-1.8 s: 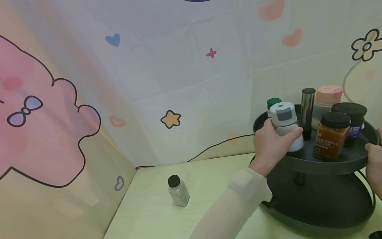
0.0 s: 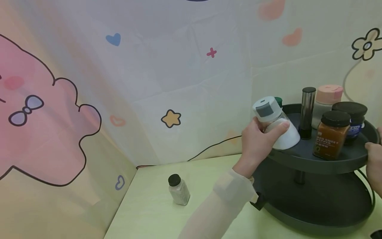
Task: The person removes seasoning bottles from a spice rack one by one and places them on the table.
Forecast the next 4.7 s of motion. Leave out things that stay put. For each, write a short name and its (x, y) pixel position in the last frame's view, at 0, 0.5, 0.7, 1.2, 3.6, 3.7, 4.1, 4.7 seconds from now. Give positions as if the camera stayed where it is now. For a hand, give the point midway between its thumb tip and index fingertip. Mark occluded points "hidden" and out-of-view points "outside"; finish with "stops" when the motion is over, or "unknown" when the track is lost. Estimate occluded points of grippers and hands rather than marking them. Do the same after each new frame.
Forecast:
white shaker bottle with grey cap: (276, 123) (268, 128) (264, 131) (255, 135) (230, 161) (229, 162) (226, 166) (223, 171)
left hand: (274, 122) (267, 126) (262, 128) (254, 131) (231, 156) (230, 157) (227, 160) (224, 165)

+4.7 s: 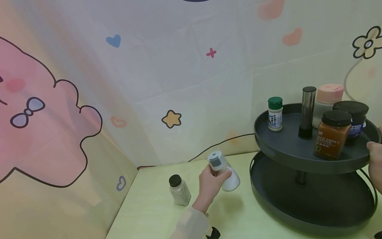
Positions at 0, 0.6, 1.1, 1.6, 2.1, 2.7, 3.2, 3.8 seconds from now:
white shaker bottle with grey cap: (223, 171) (219, 175) (216, 177) (213, 179) (211, 181) (208, 182) (206, 182) (204, 183)
left hand: (225, 165) (221, 168) (218, 171) (215, 173) (213, 174) (210, 175) (208, 176) (205, 177)

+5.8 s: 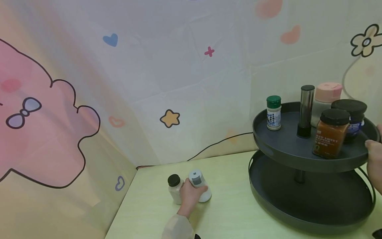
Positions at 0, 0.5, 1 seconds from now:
right hand: (363, 132) (355, 135) (356, 130)

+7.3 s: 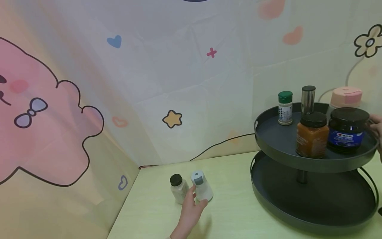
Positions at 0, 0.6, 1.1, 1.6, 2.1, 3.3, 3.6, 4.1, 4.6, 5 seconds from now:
left hand: (201, 187) (201, 187) (202, 187) (202, 187) (202, 188) (200, 183) (203, 182) (207, 182) (219, 181) (232, 176)

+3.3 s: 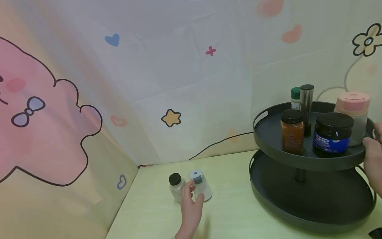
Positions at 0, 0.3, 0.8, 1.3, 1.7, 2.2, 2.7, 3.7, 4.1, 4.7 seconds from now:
left hand: (199, 182) (201, 181) (206, 181) (217, 180) (230, 175) (243, 166) (252, 158) (267, 143) (273, 140) (277, 133)

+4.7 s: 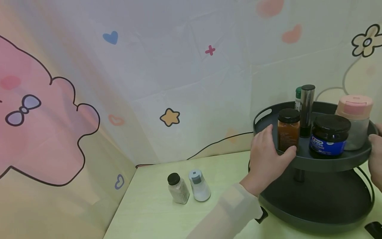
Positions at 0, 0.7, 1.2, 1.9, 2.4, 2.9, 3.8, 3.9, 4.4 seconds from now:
amber jar with black lid: (288, 131) (288, 131) (288, 131) (289, 129) (288, 130) (289, 130) (288, 127) (288, 127) (283, 123)
left hand: (278, 133) (286, 135) (287, 133) (288, 133) (286, 134) (288, 133) (287, 130) (287, 129) (284, 126)

